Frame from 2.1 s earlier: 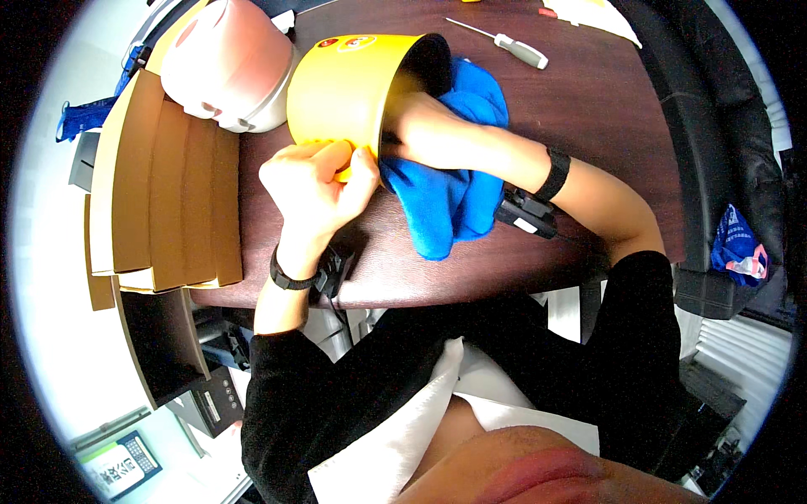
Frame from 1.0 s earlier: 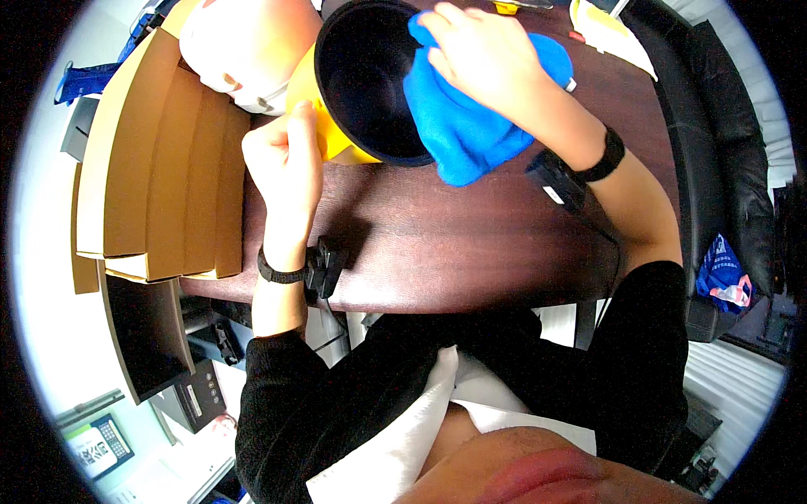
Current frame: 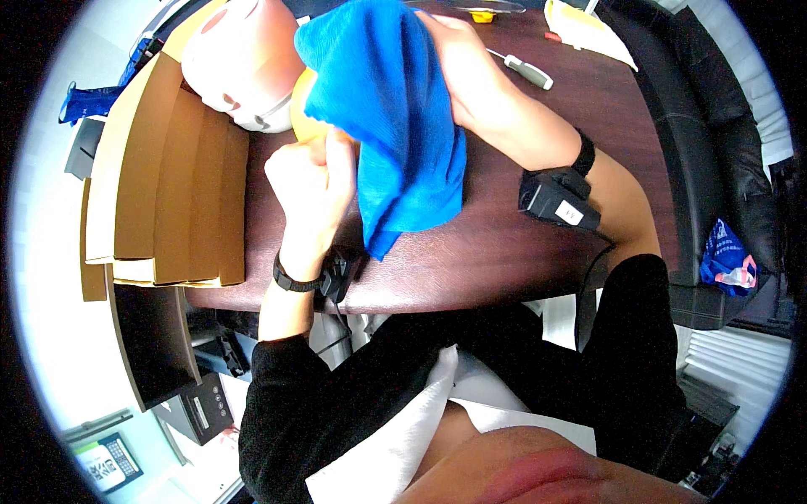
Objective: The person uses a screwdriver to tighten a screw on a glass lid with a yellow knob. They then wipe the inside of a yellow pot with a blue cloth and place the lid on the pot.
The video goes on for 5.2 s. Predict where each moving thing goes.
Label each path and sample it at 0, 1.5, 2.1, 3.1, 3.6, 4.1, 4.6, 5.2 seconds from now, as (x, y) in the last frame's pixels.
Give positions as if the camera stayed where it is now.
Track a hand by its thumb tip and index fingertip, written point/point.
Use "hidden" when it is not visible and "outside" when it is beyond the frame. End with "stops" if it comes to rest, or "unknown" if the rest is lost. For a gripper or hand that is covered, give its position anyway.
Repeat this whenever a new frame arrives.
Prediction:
yellow pot with black interior: (305, 101) (366, 111) (366, 98) (370, 110) (357, 100) (357, 104) (360, 99) (379, 85)
blue cloth: (391, 120) (450, 104) (450, 152) (437, 76) (429, 147) (471, 123) (455, 153) (408, 234)
left hand: (340, 130)/(330, 164) (307, 125)/(316, 161) (295, 120)/(310, 168) (348, 128)/(346, 162) (366, 134)/(363, 166) (302, 113)/(319, 145) (270, 113)/(300, 139) (292, 118)/(317, 142)
right hand: (392, 18)/(374, 33) (407, 39)/(395, 13) (454, 100)/(450, 122) (398, 30)/outside (416, 169)/(390, 138) (457, 175)/(439, 154) (458, 87)/(446, 86) (402, 182)/(365, 151)

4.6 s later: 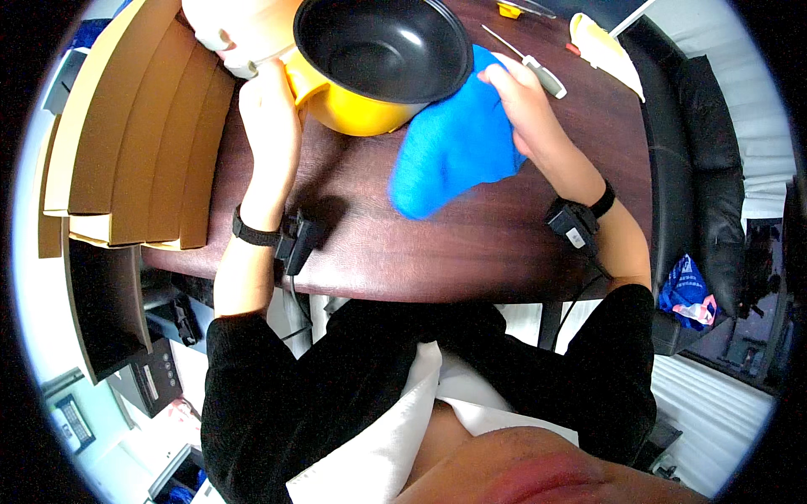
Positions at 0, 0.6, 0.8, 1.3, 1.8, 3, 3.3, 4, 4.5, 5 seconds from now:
yellow pot with black interior: (376, 63) (400, 52) (384, 55) (368, 51) (359, 79) stops
blue cloth: (460, 141) (407, 222) (492, 183) (567, 138) (554, 145) (560, 145) (558, 147) (579, 180) (563, 166) (554, 165)
glass lid with yellow knob: (511, 9) (511, 9) (511, 9) (511, 9) hidden (550, 35) (549, 88) (496, 139) (490, 138) (489, 140)
left hand: (271, 59)/(297, 94) (294, 68)/(315, 100) (278, 60)/(310, 92) (256, 50)/(287, 72) (255, 59)/(256, 53) (513, 17)/(513, 17) (493, 65)/(503, 58) (444, 123)/(459, 114) (458, 128)/(464, 122) (455, 113)/(469, 127)
right hand: (480, 75)/(467, 71) (412, 164)/(376, 121) (527, 118)/(504, 93) (647, 125)/(630, 107) (636, 124)/(622, 111) (632, 117)/(610, 106) (632, 117)/(612, 108) (590, 161)/(588, 132) (492, 170)/(485, 138) (478, 207)/(463, 178)

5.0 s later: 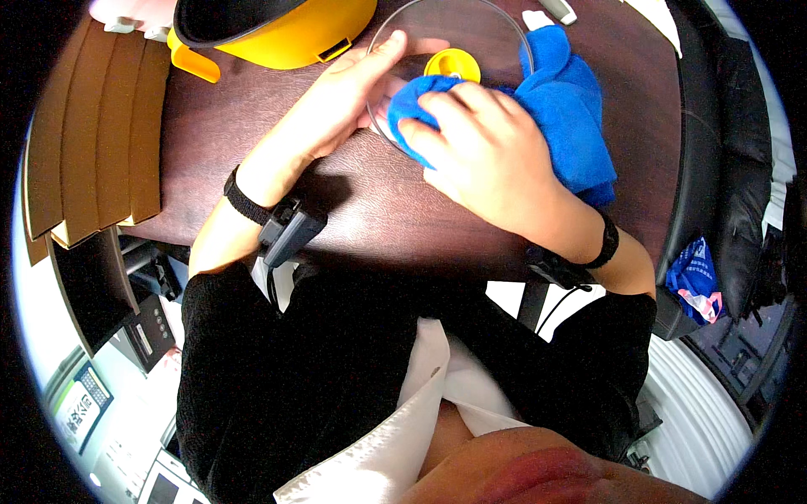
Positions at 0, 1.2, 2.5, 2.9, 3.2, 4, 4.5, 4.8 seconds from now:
blue cloth: (549, 113) (532, 137) (506, 115) (514, 97) (536, 116) (575, 170) (580, 107) (582, 74)
glass lid with yellow knob: (450, 73) (443, 76) (418, 89) (435, 94) (459, 98) (439, 70) stops
left hand: (398, 39)/(434, 55) (401, 46)/(432, 57) (387, 28)/(417, 33) (357, 23)/(432, 58) (402, 46)/(439, 57) (374, 31)/(414, 33) stops
right hand: (436, 162)/(412, 124) (436, 93)/(447, 76) (425, 48)/(413, 10) (399, 136)/(385, 108) (439, 186)/(429, 166) (526, 113)/(542, 56) (588, 128)/(571, 80) (569, 122)/(574, 80)

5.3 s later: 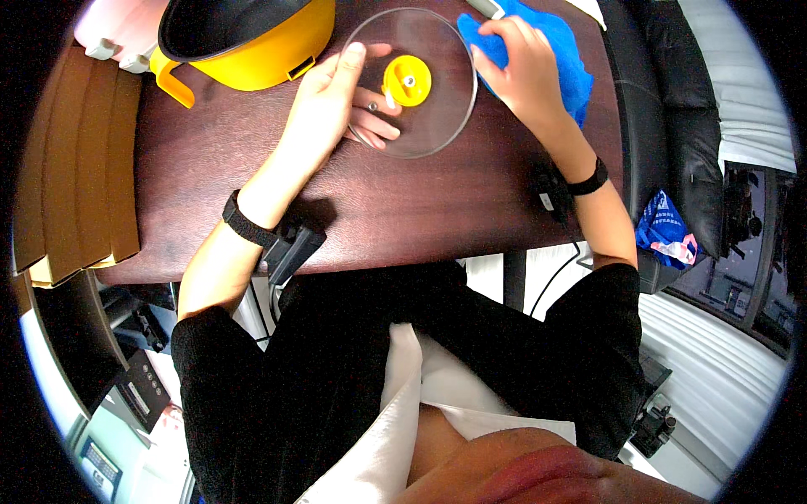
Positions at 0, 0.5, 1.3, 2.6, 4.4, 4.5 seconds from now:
blue cloth: (545, 57) (543, 69) (517, 103) (506, 71) (537, 96) (541, 98)
right hand: (471, 56)/(480, 34) (468, 99)/(467, 82) (421, 160)/(420, 140) (388, 41)/(387, 21) (463, 158)/(453, 142) (469, 153)/(461, 137)

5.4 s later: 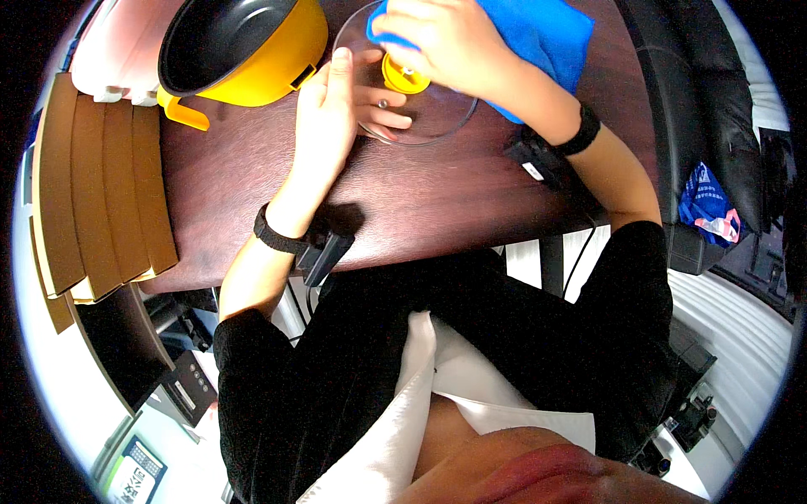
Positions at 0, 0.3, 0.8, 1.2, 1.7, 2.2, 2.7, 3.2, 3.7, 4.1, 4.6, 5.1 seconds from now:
blue cloth: (530, 40) (504, 61) (502, 64) (535, 64) (526, 76) (504, 62) (542, 66) (582, 79) (585, 90) (587, 100) (583, 88) (582, 79)
glass lid with yellow knob: (406, 72) (403, 71) (409, 70) (414, 73) (420, 70) (417, 68) (425, 70) (418, 48) (434, 130) (422, 99) (407, 19) (416, 77)
left hand: (341, 52)/(377, 59) (343, 55)/(380, 63) (340, 56)/(376, 72) (355, 59)/(385, 66) (350, 55)/(394, 67) (339, 62)/(389, 79) (358, 63)/(394, 72) (362, 78)/(367, 49) (373, 155)/(398, 126) (377, 123)/(386, 98) (357, 28)/(359, 7) (335, 42)/(379, 56)
right hand: (388, 50)/(389, 35) (411, 145)/(400, 125) (374, 120)/(366, 98) (466, 127)/(461, 116) (394, 47)/(394, 23) (405, 126)/(382, 107) (491, 140)/(475, 125) (509, 44)/(508, 31) (505, 47)/(506, 31) (517, 51)/(513, 38) (509, 49)/(510, 34) (495, 49)/(493, 32)

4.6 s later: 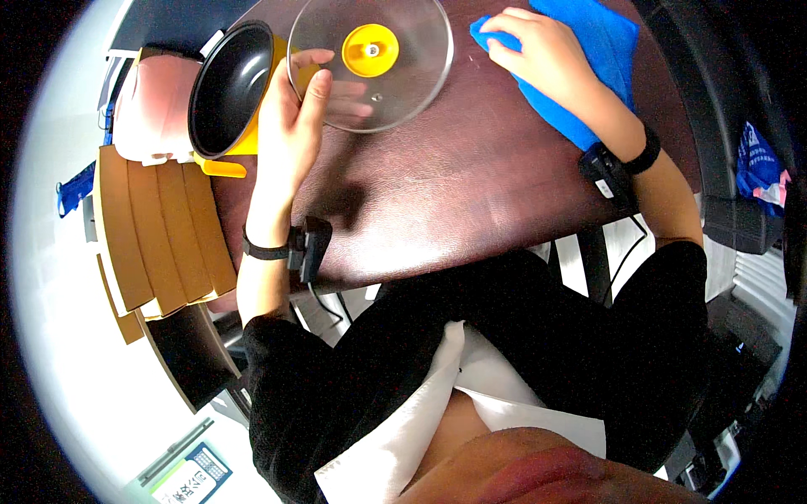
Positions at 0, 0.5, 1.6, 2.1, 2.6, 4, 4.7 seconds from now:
blue cloth: (577, 63) (556, 55) (485, 61) (469, 59) (535, 61) (550, 79) (568, 88)
glass lid with yellow knob: (371, 52) (404, 98) (405, 96) (411, 98) (417, 98) (415, 124) (415, 124)
left hand: (328, 74)/(328, 54) (321, 88)/(369, 87) (348, 98)/(380, 100) (355, 108)/(384, 109) (368, 108)/(390, 97) (417, 167)/(386, 126) (427, 138)/(401, 107)
right hand: (490, 45)/(487, 29) (459, 53)/(452, 36) (375, 116)/(364, 96) (392, 133)/(383, 124) (453, 50)/(452, 42) (452, 61)/(450, 52) (502, 138)/(491, 122)

